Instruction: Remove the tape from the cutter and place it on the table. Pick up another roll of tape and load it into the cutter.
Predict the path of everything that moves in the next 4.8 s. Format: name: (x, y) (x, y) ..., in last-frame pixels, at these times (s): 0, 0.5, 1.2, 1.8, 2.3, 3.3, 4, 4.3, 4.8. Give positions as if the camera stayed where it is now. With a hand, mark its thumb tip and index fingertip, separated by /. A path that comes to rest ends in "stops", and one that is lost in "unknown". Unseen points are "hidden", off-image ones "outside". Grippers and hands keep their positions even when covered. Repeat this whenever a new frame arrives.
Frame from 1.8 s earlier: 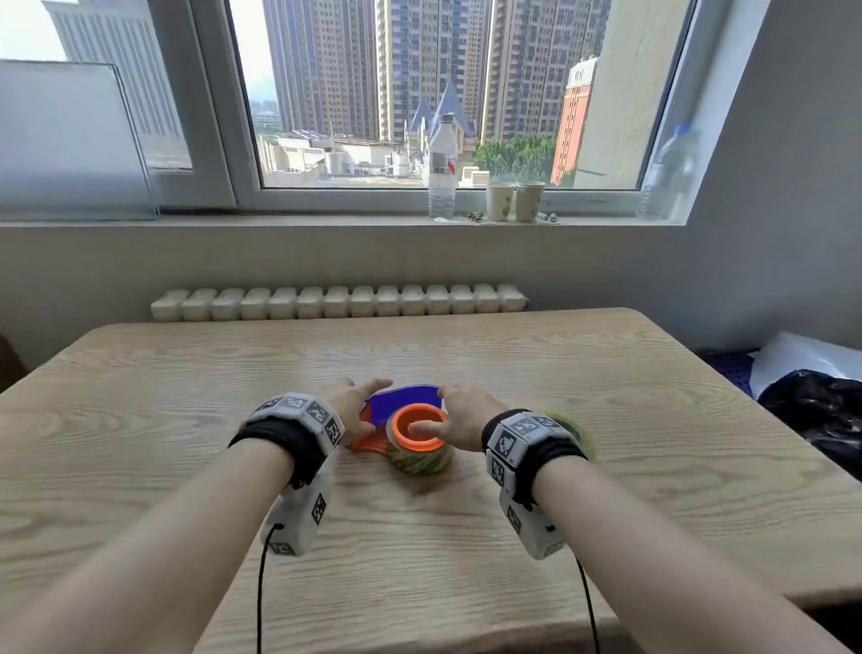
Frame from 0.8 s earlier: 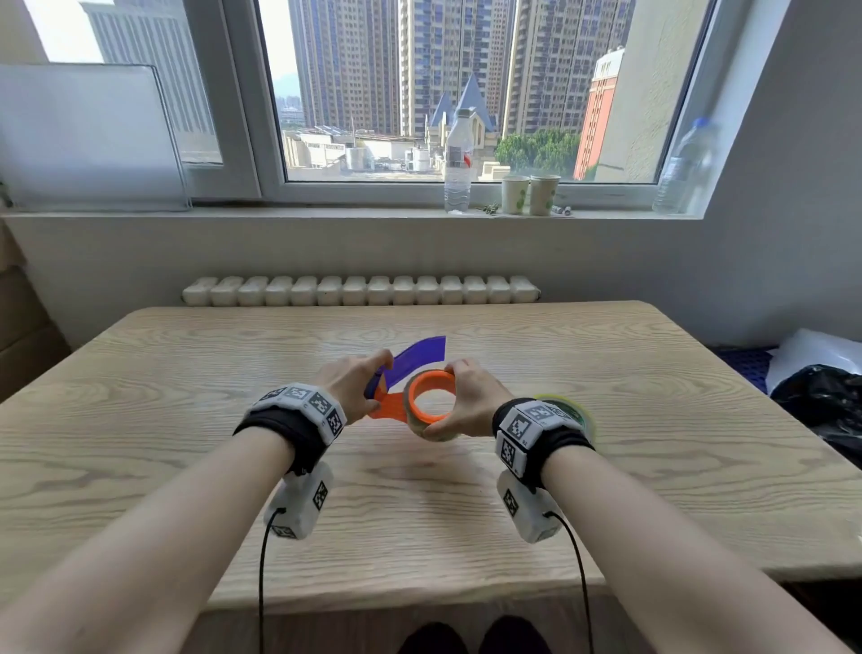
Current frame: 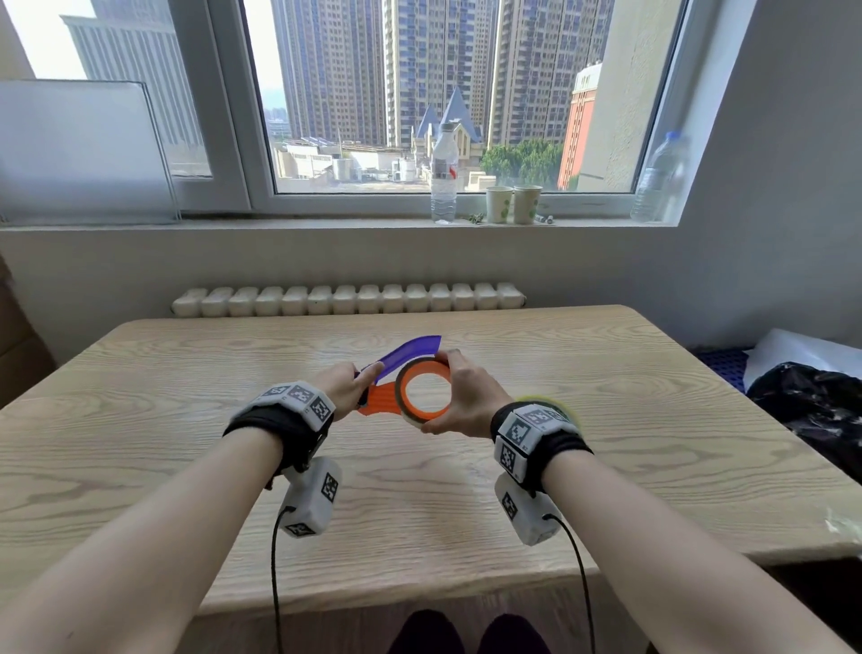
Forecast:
orange and purple tape cutter: (401, 380) (393, 371) (367, 369) (404, 361) (423, 371) (407, 352) (410, 346) (418, 359) (423, 345)
clear tape roll with green print: (426, 391) (427, 365) (446, 421) (441, 445) stops
yellow tape roll: (545, 409) (545, 409) (545, 409) (545, 409) (553, 428) (452, 335) (445, 356) (450, 385) (453, 381)
left hand: (378, 362)/(361, 400) (373, 349)/(362, 384) (337, 345)/(329, 384) (375, 334)/(369, 374) (397, 342)/(389, 382) (389, 325)/(390, 329) (390, 325)/(399, 326) (402, 337)/(410, 336) (402, 338)/(358, 313)
right hand: (419, 430)/(434, 359) (416, 401)/(442, 330) (429, 439)/(460, 404) (449, 420)/(474, 376) (516, 449)/(540, 401) (429, 381)/(458, 295) (429, 400)/(461, 308) (454, 356)/(452, 320) (463, 347)/(470, 339)

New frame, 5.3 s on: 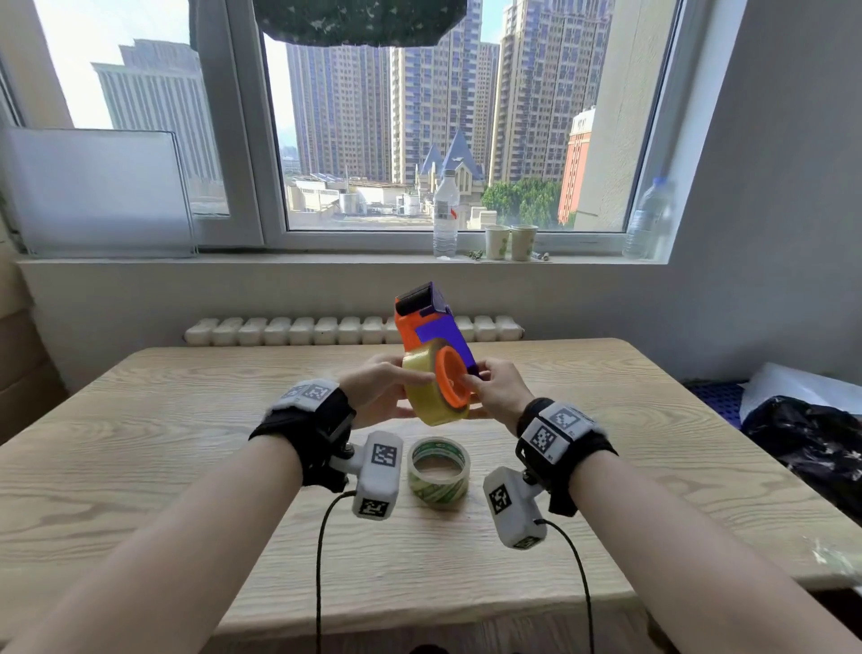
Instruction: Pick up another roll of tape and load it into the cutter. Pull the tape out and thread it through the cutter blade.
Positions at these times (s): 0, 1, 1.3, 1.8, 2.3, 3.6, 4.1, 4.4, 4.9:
orange and purple tape cutter: (435, 337) (440, 344) (440, 346) (441, 352) (436, 355) (435, 375) (438, 368) (436, 367) (439, 375)
yellow tape roll: (436, 382) (441, 394) (439, 395) (438, 400) (434, 408) (426, 416) (428, 412) (419, 411) (422, 416)
left hand: (436, 380)/(449, 372) (440, 355)/(455, 365) (438, 355)/(445, 366) (452, 401)/(454, 378) (450, 417)/(447, 382) (445, 416)/(448, 401) (441, 410)/(445, 399) (439, 387)/(431, 390) (448, 422)/(442, 403)
right hand: (457, 375)/(458, 374) (443, 356)/(438, 375) (442, 371)/(437, 380) (445, 368)/(453, 346) (440, 370)/(429, 371) (457, 369)/(446, 364) (447, 369)/(449, 368) (442, 370)/(442, 362) (451, 370)/(453, 367)

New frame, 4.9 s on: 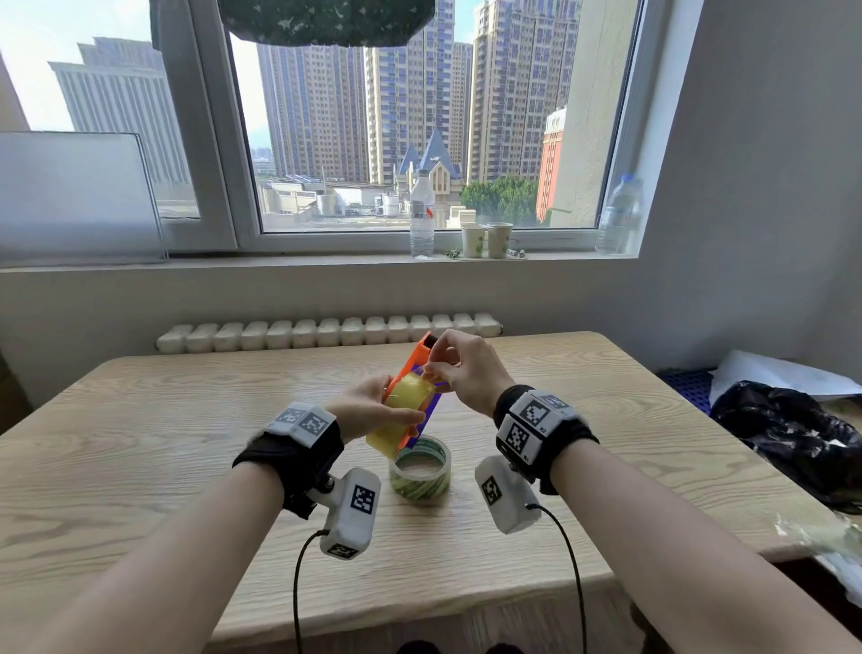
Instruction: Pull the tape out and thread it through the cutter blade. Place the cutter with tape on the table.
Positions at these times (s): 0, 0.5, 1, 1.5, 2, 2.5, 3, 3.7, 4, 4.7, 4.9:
orange and purple tape cutter: (416, 372) (419, 370) (420, 365) (426, 374) (411, 396) (424, 384) (426, 377) (424, 368) (431, 360) (445, 357) (447, 351)
yellow tape roll: (400, 414) (395, 404) (397, 405) (390, 404) (377, 418) (386, 409) (387, 403) (388, 399) (399, 396) (413, 383) (418, 377)
left hand: (426, 419)/(420, 400) (426, 392)/(422, 394) (429, 408)/(420, 394) (436, 378)/(421, 399) (411, 384)/(393, 413) (422, 387)/(412, 406) (423, 376)/(419, 395) (413, 354)/(403, 395) (410, 344)/(407, 381) (422, 356)/(404, 364) (410, 364)/(398, 357)
right hand: (428, 367)/(430, 364) (426, 362)/(426, 356) (441, 338)/(440, 339) (460, 329)/(463, 336) (469, 323)/(470, 330) (462, 342)/(473, 344) (463, 332)/(471, 338) (482, 379)/(467, 360) (431, 402)/(430, 388) (441, 388)/(438, 386) (438, 379)/(439, 376)

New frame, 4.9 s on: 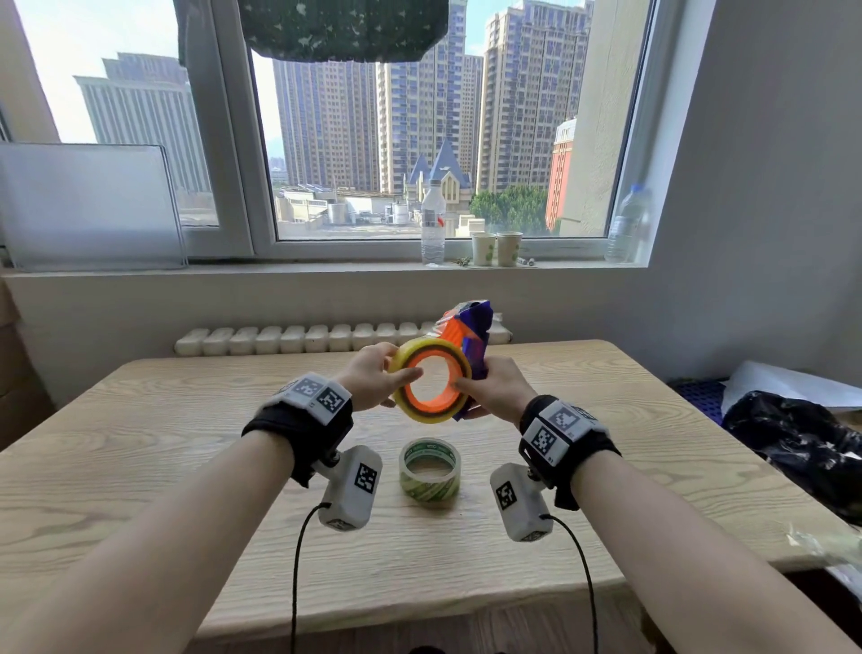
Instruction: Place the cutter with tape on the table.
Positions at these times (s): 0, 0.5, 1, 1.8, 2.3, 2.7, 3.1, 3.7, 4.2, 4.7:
orange and purple tape cutter: (458, 356) (436, 347) (429, 351) (407, 374) (405, 384) (402, 375) (399, 376) (392, 377) (384, 396) (387, 427)
yellow tape roll: (430, 380) (408, 370) (407, 374) (364, 424) (358, 432) hidden hidden hidden hidden hidden
left hand: (422, 368)/(410, 361) (398, 361)/(399, 358) (378, 333)/(391, 363) (414, 374)/(415, 389) (422, 375)/(410, 400) (413, 375)/(393, 390) (409, 372)/(388, 389) (400, 368)/(381, 391) (387, 393)/(370, 408) (386, 426)/(364, 432)
right hand: (449, 383)/(450, 380) (455, 350)/(442, 357) (442, 358)/(436, 351) (437, 345)/(451, 317) (464, 327)/(462, 329) (471, 330)/(466, 335) (453, 341)/(451, 340) (440, 325)/(435, 327) (455, 352)/(451, 351) (459, 404)/(455, 393)

